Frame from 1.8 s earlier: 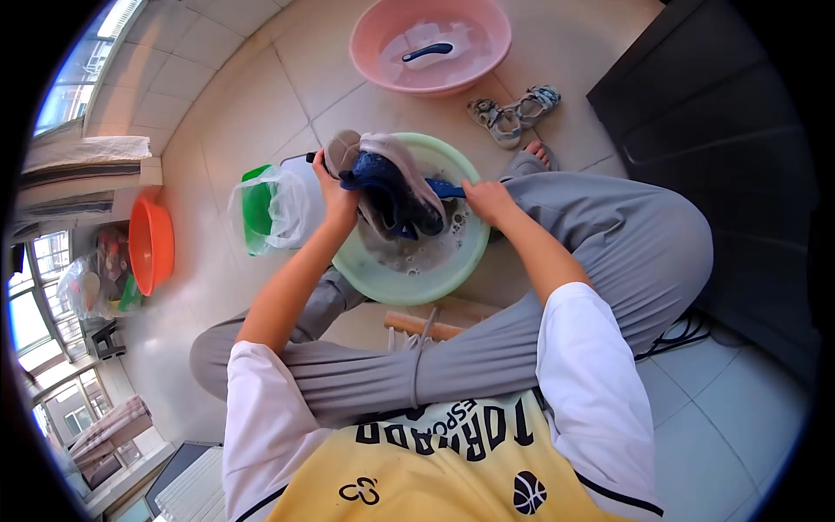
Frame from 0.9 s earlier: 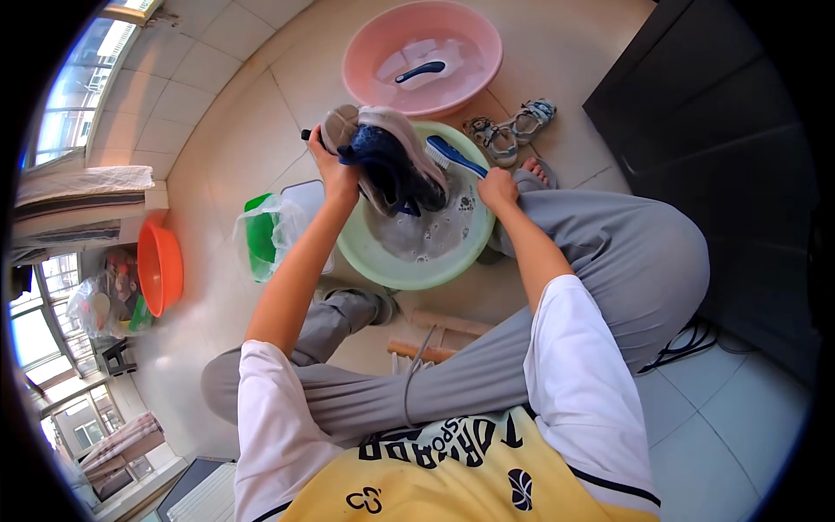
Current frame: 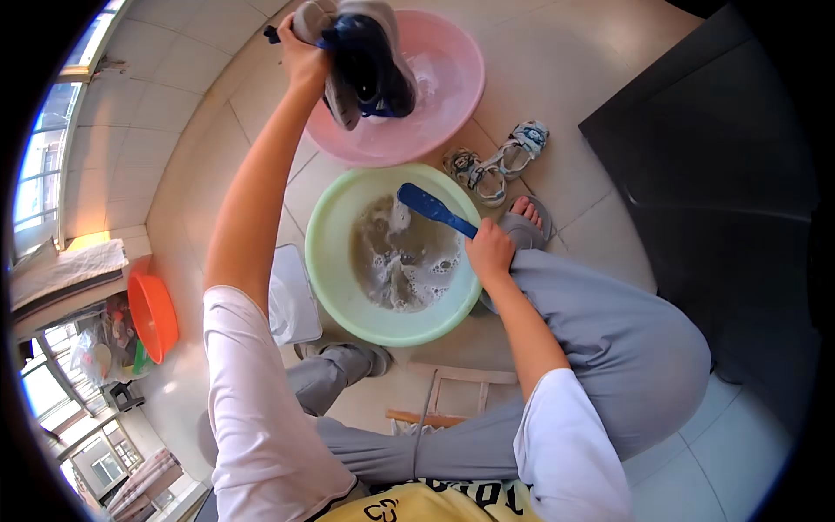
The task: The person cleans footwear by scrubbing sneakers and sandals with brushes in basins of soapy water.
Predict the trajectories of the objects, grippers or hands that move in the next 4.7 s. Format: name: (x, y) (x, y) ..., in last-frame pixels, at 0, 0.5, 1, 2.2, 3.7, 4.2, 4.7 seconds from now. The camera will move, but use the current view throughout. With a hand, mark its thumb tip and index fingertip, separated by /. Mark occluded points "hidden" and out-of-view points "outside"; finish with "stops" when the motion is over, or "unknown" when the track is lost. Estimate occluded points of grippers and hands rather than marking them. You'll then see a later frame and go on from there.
navy sneaker with white sole: (374, 59) (425, 111) (401, 110) (388, 108) (392, 115) stops
navy sneaker with white sole: (331, 72) (386, 78) (384, 65) stops
white scrub brush with blue grip: hidden hidden hidden hidden (413, 82) (363, 93) (322, 142)
left hand: (335, 29)/(295, 16) (423, 78)/(433, 49) (360, 96)/(359, 84) (354, 104)/(345, 98) (382, 65)/(387, 74) (336, 77)/(342, 82) (287, 137)/(291, 131)

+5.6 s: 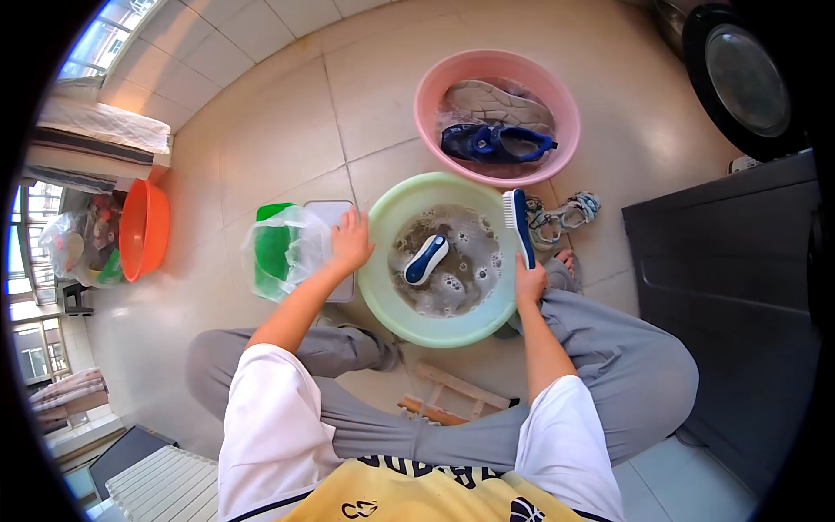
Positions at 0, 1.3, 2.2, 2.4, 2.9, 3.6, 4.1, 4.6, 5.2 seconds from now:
navy sneaker with white sole: (496, 144) (496, 144) (496, 144) (496, 144) (496, 144) (406, 282) (413, 282) (407, 290) (394, 283)
navy sneaker with white sole: (498, 106) (498, 106) (498, 106) (498, 106) (498, 106) (423, 244) (426, 241) (461, 262) (440, 256)
long-handled blue shoe brush: (521, 228) (405, 146) (543, 192) (537, 189) (468, 225) (450, 242) stops
light green plastic basin: (441, 260) (315, 157) stops
pink plastic basin: (496, 119) (496, 119) (475, 144) (455, 165) (416, 254) (411, 265) stops
left hand: (371, 240)/(363, 212) (373, 215)/(364, 222) (440, 200)/(436, 201) (420, 226)/(416, 227) (374, 317)/(370, 316) (403, 254)/(371, 260) (402, 249)/(379, 255) (380, 267)/(382, 272) (378, 255)/(351, 248)
right hand: (518, 253)/(523, 266) (392, 172)/(391, 185) (536, 218)/(543, 231) (529, 214)/(535, 228) (478, 255)/(492, 254) (408, 257)/(421, 246) (406, 247)/(424, 240) (426, 259)/(443, 262) (405, 269)/(402, 242)

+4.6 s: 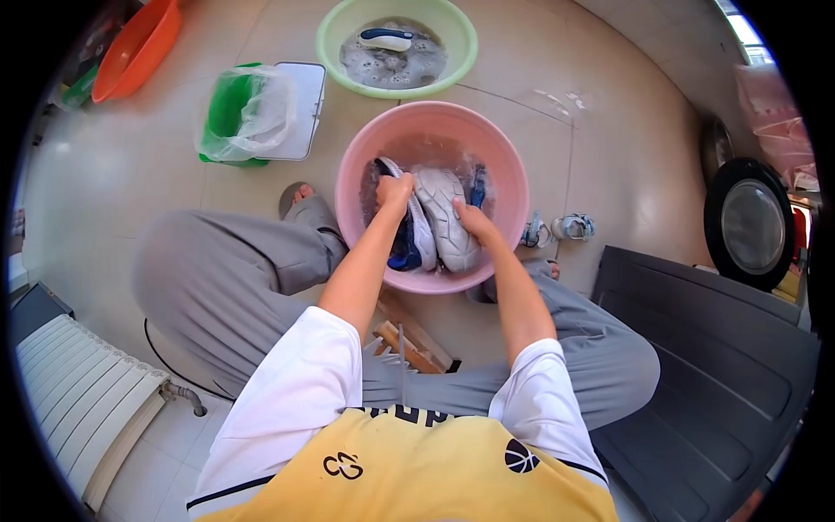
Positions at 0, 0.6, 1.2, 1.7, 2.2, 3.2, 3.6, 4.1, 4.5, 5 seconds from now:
navy sneaker with white sole: (403, 219) (418, 174) (423, 170) (414, 183) (433, 159) (432, 190) (429, 196) (436, 195) (431, 191) (413, 167)
navy sneaker with white sole: (446, 217) (441, 188) (445, 189) (448, 192) (448, 196) (448, 189) (461, 193) (454, 201) (464, 194) (457, 185)
left hand: (406, 184)/(400, 190) (413, 172)/(390, 152) (413, 187)/(388, 159) (423, 216)/(390, 179) (422, 209)/(390, 180) (416, 200)/(385, 169) (399, 188)/(386, 180) (390, 191)/(382, 183) (400, 193)/(386, 186) (407, 209)/(383, 193)
right hand: (451, 199)/(456, 209) (429, 198)/(441, 172) (431, 201)/(442, 177) (433, 220)/(453, 185) (427, 215)/(446, 189) (430, 220)/(466, 189) (459, 214)/(478, 198) (459, 215)/(458, 209) (421, 217)/(459, 195) (416, 215)/(436, 190)

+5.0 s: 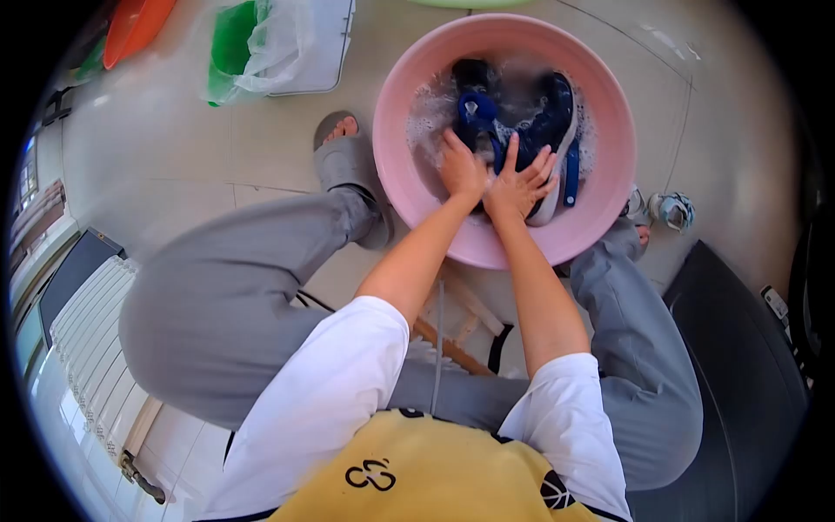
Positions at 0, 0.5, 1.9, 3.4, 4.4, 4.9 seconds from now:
navy sneaker with white sole: (476, 124) (476, 130) (484, 122) (478, 130) (471, 132) (477, 143)
navy sneaker with white sole: (545, 137) (546, 209) (569, 165) (550, 167) (556, 245) (508, 276)
left hand: (476, 150)/(444, 128) (476, 153)/(445, 120) (504, 136)/(479, 131) (504, 160)/(466, 136) (470, 152)/(452, 127) (456, 144)/(451, 133)
right hand: (486, 161)/(516, 134) (520, 175)/(544, 148) (526, 168)/(549, 139) (514, 166)/(546, 146) (491, 183)/(536, 157) (491, 189)/(529, 148)

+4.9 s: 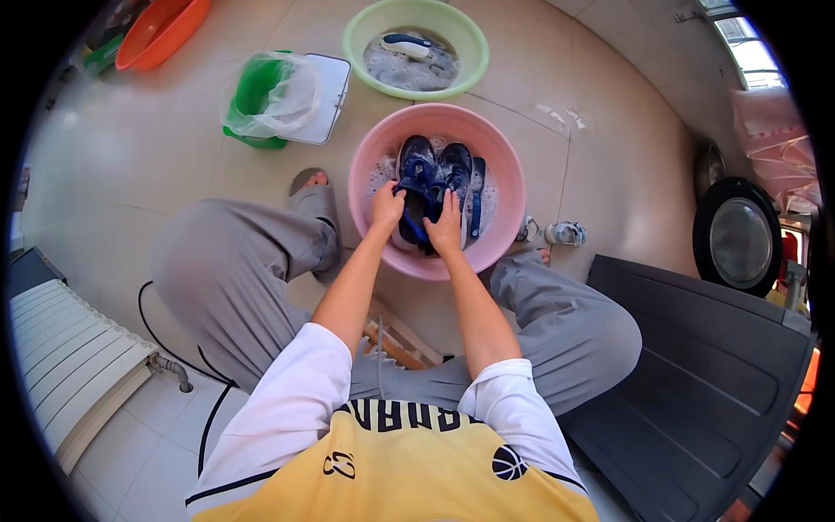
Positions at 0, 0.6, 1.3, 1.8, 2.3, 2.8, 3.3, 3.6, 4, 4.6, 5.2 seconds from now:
navy sneaker with white sole: (416, 189) (417, 194) (409, 183) (405, 183) (420, 175) (439, 163) (425, 163) (411, 159) (410, 155) (545, 141) (564, 136)
long-handled blue shoe brush: (476, 196) (476, 196) (476, 196) (472, 177) (464, 170) stops
left hand: (401, 191)/(397, 185) (403, 201)/(396, 194) (395, 200)/(391, 192) (389, 194)/(386, 185) (399, 179)/(397, 172) (401, 160)/(407, 152) (407, 157)/(422, 151) (403, 154)/(422, 149) (433, 173)/(445, 169) (492, 188)/(491, 203) (490, 196)/(490, 182)
right hand: (426, 221)/(451, 189) (453, 191)/(451, 189) (445, 196)/(445, 193) (461, 185)/(467, 187) (437, 206)/(453, 202) (476, 181)/(457, 172) (432, 196)/(441, 154) (416, 208)/(435, 158) (431, 202)/(454, 150) (570, 161)/(549, 145) (606, 156)/(569, 111)

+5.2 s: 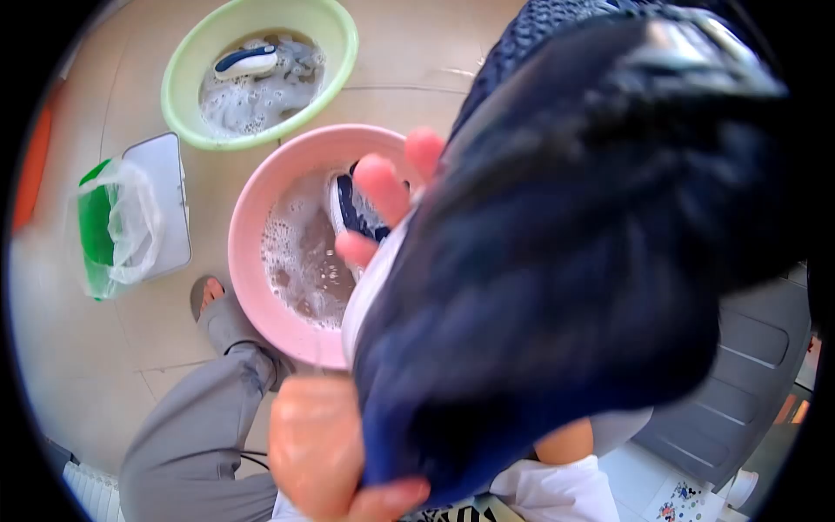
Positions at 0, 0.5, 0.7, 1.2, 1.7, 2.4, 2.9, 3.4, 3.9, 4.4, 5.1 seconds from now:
navy sneaker with white sole: (561, 248) (599, 265) (588, 252) (476, 170) (401, 164) (386, 191) (428, 206) (368, 243) (305, 259) (317, 259) (317, 259)
left hand: (435, 465)/(425, 431) outside/(398, 483) (421, 501)/(429, 452) (365, 182)/(345, 177) (404, 211)/(427, 215) (352, 170)/(341, 160) (375, 198)/(391, 203) (319, 235)/(316, 237) (272, 287)/(258, 270) (163, 398)/(173, 398) (155, 443)/(164, 434)
right hand: (629, 230)/(555, 154) (646, 259)/(583, 185) (656, 239)/(599, 153) (524, 182)/(477, 158) (419, 211)/(475, 172) (369, 287)/(442, 210) (450, 224)/(439, 197) (401, 254)/(382, 239) (319, 258)/(336, 237) (259, 373)/(264, 357) (255, 391)/(263, 406)

